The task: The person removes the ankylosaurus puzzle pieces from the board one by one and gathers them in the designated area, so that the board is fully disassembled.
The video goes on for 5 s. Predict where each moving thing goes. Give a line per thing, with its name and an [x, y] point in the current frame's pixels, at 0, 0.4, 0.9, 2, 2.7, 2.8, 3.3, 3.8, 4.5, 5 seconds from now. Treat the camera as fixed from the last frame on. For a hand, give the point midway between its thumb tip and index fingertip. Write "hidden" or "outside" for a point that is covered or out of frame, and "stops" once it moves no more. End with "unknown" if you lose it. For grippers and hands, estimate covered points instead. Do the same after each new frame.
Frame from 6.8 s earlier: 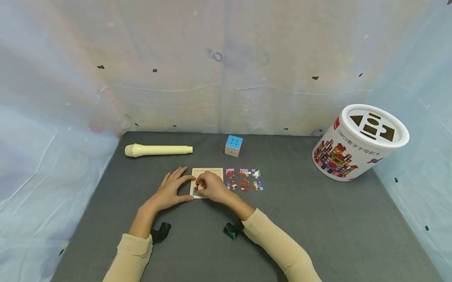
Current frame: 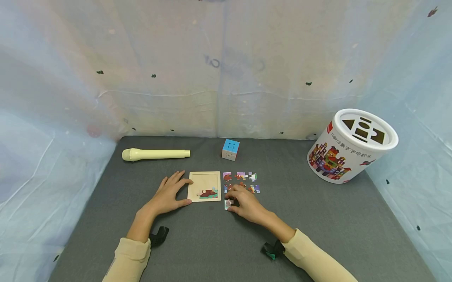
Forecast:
right hand: [223, 206] [223, 205] [223, 206] [195, 200] [192, 197] stops

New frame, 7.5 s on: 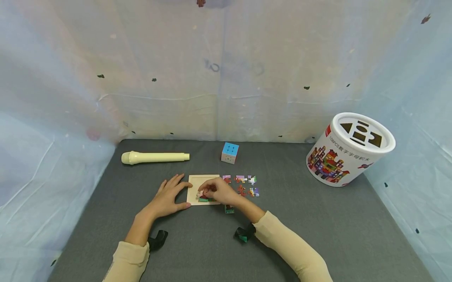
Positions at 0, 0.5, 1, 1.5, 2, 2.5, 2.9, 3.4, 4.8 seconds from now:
red and green edge puzzle piece: [203, 197] [213, 193] [236, 195] [243, 207] [243, 207] [243, 206] [242, 207] [242, 207] hidden
right hand: [199, 193] [211, 188] [235, 193] [240, 205] [238, 208] [237, 209] [237, 208] [236, 208] [208, 197]

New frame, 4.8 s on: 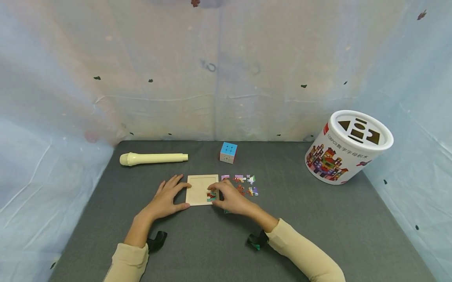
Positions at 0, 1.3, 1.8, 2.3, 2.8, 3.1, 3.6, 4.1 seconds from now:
teal and red corner puzzle piece: [211, 196] [211, 196] [211, 196] [232, 198] [258, 202] [258, 204] stops
right hand: [207, 197] [205, 195] [205, 198] [222, 198] [253, 201] [252, 203] [250, 205] [250, 208]

